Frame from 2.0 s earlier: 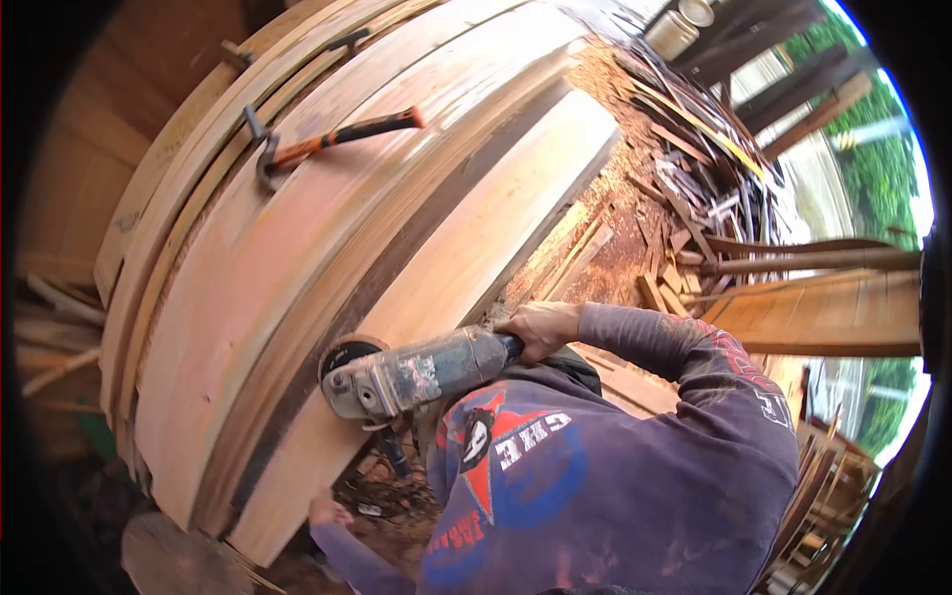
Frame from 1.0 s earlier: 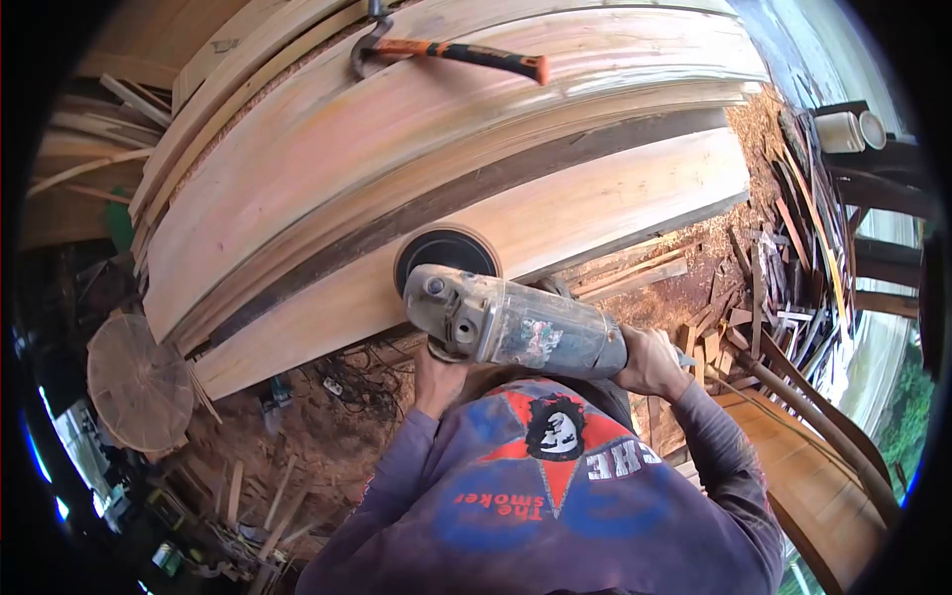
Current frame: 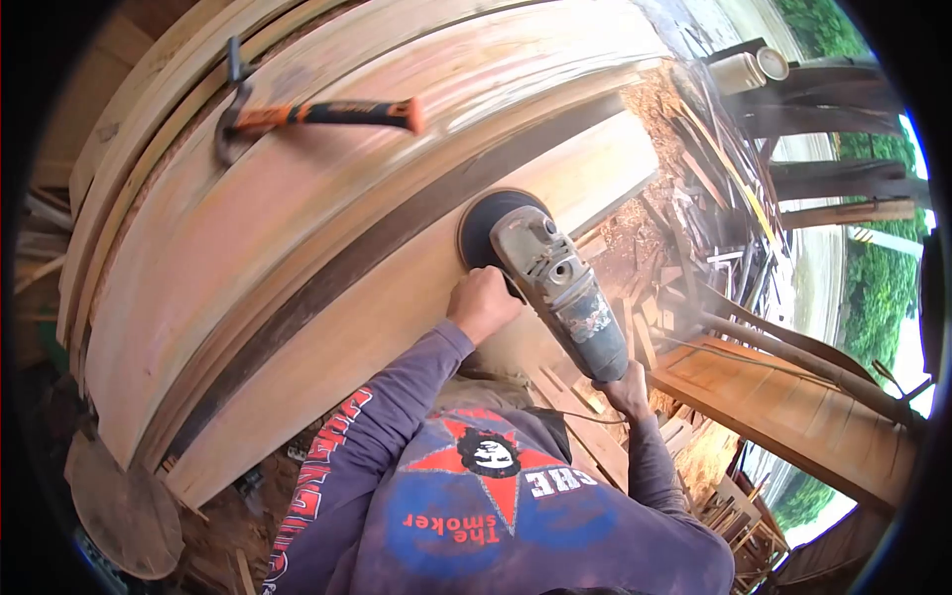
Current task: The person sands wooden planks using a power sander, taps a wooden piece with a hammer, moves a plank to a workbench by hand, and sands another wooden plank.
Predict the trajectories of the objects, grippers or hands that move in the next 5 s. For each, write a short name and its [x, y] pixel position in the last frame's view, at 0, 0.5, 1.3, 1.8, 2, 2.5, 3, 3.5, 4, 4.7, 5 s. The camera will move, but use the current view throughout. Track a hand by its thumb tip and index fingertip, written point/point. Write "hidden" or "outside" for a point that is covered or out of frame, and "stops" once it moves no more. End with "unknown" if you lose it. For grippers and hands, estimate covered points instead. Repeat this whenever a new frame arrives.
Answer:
gray-blue power disc sander: [565, 290] [669, 188] [489, 320] [264, 455] [230, 475] [315, 419] [358, 408] [207, 480] [183, 500] [187, 500] [193, 500]
left hand: [505, 298]/[493, 294] [636, 172]/[621, 170] [441, 363]/[429, 358] [252, 486]/[251, 485] [234, 492]/[232, 490] [290, 461]/[288, 460] [330, 443]/[328, 433] [217, 506]/[219, 505] [191, 512]/[187, 507] [195, 520]/[195, 516] [208, 520]/[208, 517]
right hand: [596, 380]/[601, 365] [680, 285]/[681, 284] [557, 390]/[564, 375] [337, 470]/[335, 449] [277, 488]/[272, 467] [409, 458]/[418, 439] [442, 461]/[453, 450] [253, 493]/[248, 476] [206, 504]/[204, 493] [221, 509]/[217, 495] [218, 509]/[215, 495]

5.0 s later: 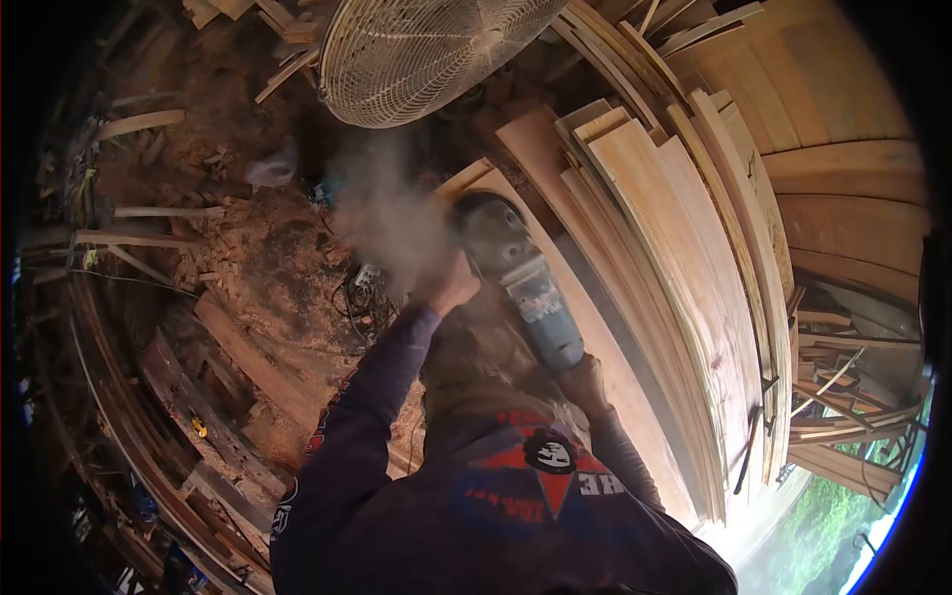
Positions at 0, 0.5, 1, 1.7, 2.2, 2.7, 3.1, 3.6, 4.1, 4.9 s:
gray-blue power disc sander: [525, 283] [553, 350] [609, 467] [605, 451] [579, 377] [567, 392] [594, 441] [587, 482] [547, 499] [512, 481]
long pale wooden plank: [610, 357] [610, 357] [610, 357] [610, 357] [610, 357] [610, 357] [610, 357] [610, 357] [610, 357] [623, 401]
left hand: [467, 281]/[459, 271] [512, 348]/[508, 332] [596, 447]/[593, 436] [589, 431]/[586, 421] [546, 350]/[545, 342] [544, 375]/[543, 366] [584, 422]/[578, 412] [573, 465]/[574, 459] [552, 453]/[577, 450] [499, 220]/[527, 235]
right hand: [555, 367]/[563, 358] [575, 427]/[583, 421] [573, 519]/[576, 515] [578, 514]/[581, 507] [556, 458]/[563, 450] [549, 466]/[557, 459] [548, 506]/[557, 496] [581, 531]/[554, 520] [555, 483]/[537, 467] [553, 475]/[543, 459]

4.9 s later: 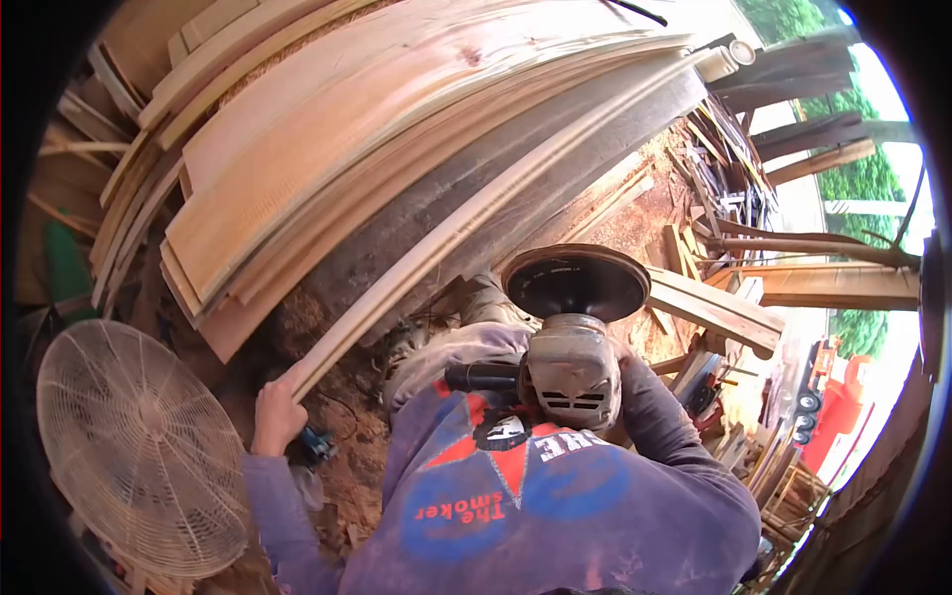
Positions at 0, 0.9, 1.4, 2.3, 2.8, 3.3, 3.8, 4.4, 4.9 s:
gray-blue power disc sander: [573, 364] [559, 370] hidden hidden hidden hidden hidden hidden [563, 322]
long pale wooden plank: [506, 186] [531, 112] [527, 134] [545, 160] [530, 186] [539, 185] [521, 188] [520, 168] [598, 150]
left hand: [292, 399]/[302, 361] [504, 159]/[469, 160] [467, 190]/[438, 205] [488, 204]/[479, 201] [277, 375]/[240, 395] [273, 385]/[285, 395] [258, 381]/[273, 389] [263, 374]/[264, 399] [543, 336]/[543, 311]
right hand: [578, 312]/[556, 319] [580, 359]/[562, 351] unknown

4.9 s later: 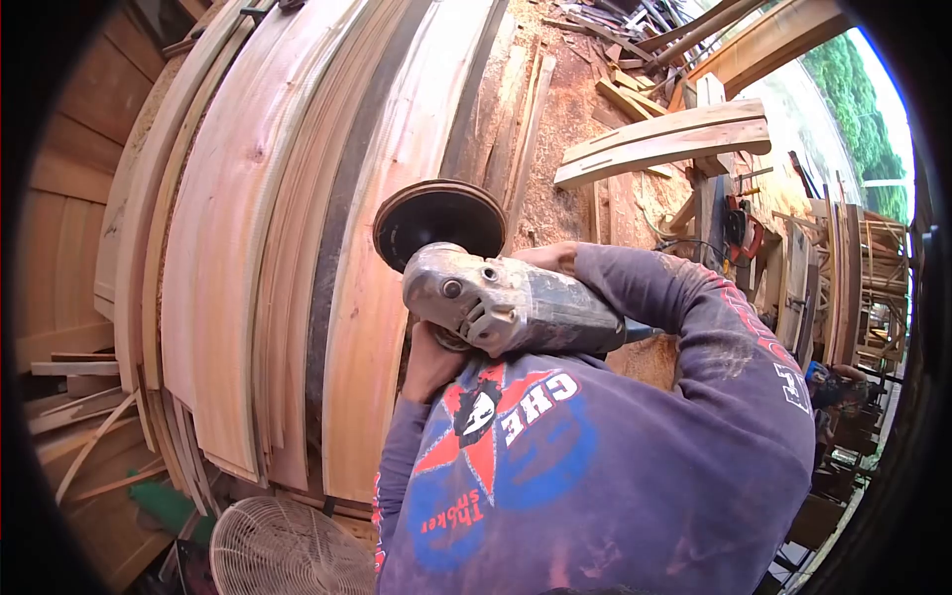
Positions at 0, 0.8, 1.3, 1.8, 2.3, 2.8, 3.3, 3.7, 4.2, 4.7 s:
gray-blue power disc sander: [498, 302] [461, 250] [423, 360] [453, 198] [477, 135] [404, 354] [377, 425] [390, 399] [413, 352] [427, 328]
left hand: [485, 331]/[473, 305] [482, 302]/[447, 287] [445, 400]/[425, 393] [456, 250]/[452, 252] [490, 181]/[482, 193] [416, 402]/[402, 396] [392, 467]/[365, 459] [409, 446]/[387, 435] [421, 404]/[414, 393] [419, 382]/[420, 382]

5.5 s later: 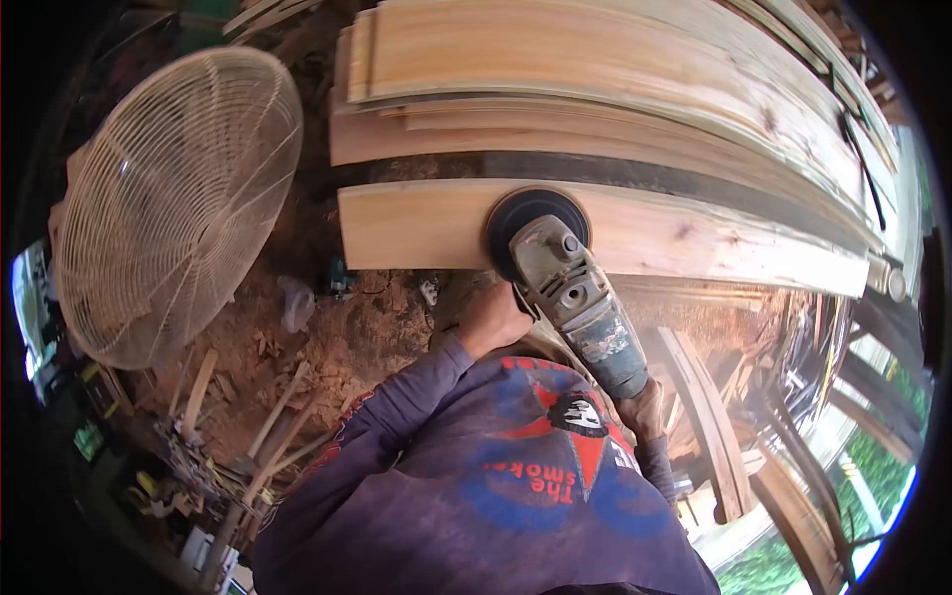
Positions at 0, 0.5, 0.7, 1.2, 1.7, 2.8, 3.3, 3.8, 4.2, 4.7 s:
gray-blue power disc sander: [576, 300] [490, 285] [465, 287] [470, 292] [452, 290] [564, 283] [449, 264] [639, 285] [735, 299] [789, 301]
left hand: [523, 310]/[522, 298] [442, 312]/[440, 298] [424, 314]/[423, 299] [429, 320]/[425, 305] [420, 317]/[415, 298] [506, 300]/[503, 288] [422, 284]/[413, 262] [591, 284]/[582, 277] [712, 291]/[701, 287] [781, 288]/[772, 282]
right hand: [614, 383]/[623, 369] [565, 351]/[577, 330] [548, 350]/[563, 321] [550, 356]/[563, 325] [542, 348]/[556, 325] [610, 368]/[619, 350] [547, 340]/[568, 321] [662, 372]/[672, 353] [733, 374]/[736, 364] [782, 365]/[782, 360]

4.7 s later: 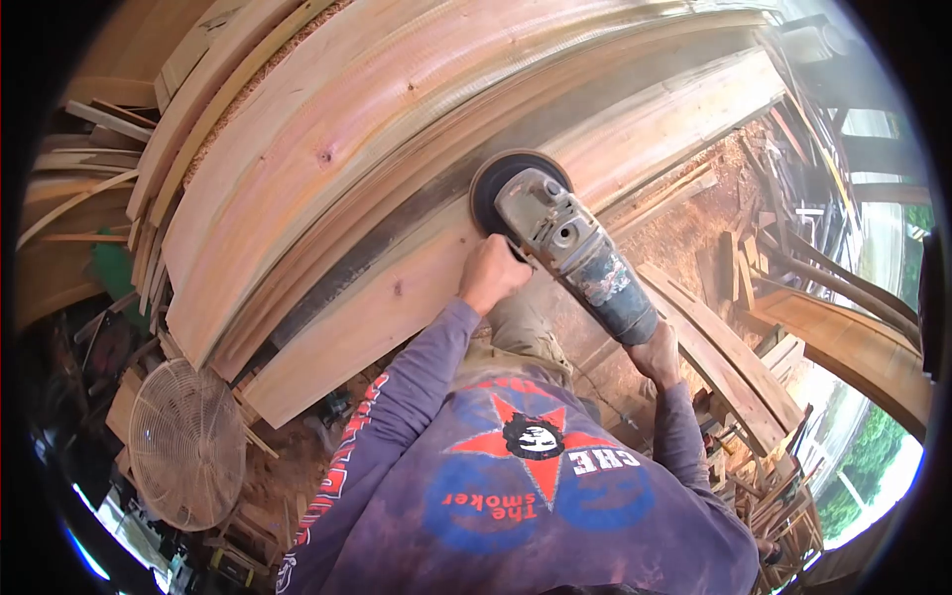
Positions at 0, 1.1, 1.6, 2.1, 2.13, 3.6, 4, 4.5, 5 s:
gray-blue power disc sander: [573, 250] [486, 313] [427, 362] [569, 298] [582, 291] [725, 177] [627, 219] [708, 154] [767, 127]
left hand: [520, 263]/[511, 262] [446, 341]/[435, 339] [403, 385]/[396, 382] [523, 325]/[520, 322] [537, 318]/[533, 314] [702, 168]/[691, 162] [600, 236]/[584, 239] [683, 157]/[669, 158] [754, 122]/[746, 122]
right hand: [626, 327]/[634, 313] [567, 367]/[576, 347] [523, 397]/[532, 374] [626, 361]/[632, 335] [638, 355]/[643, 329] [740, 266]/[740, 258] [706, 273]/[705, 254] [748, 228]/[746, 216] [796, 190]/[793, 184]

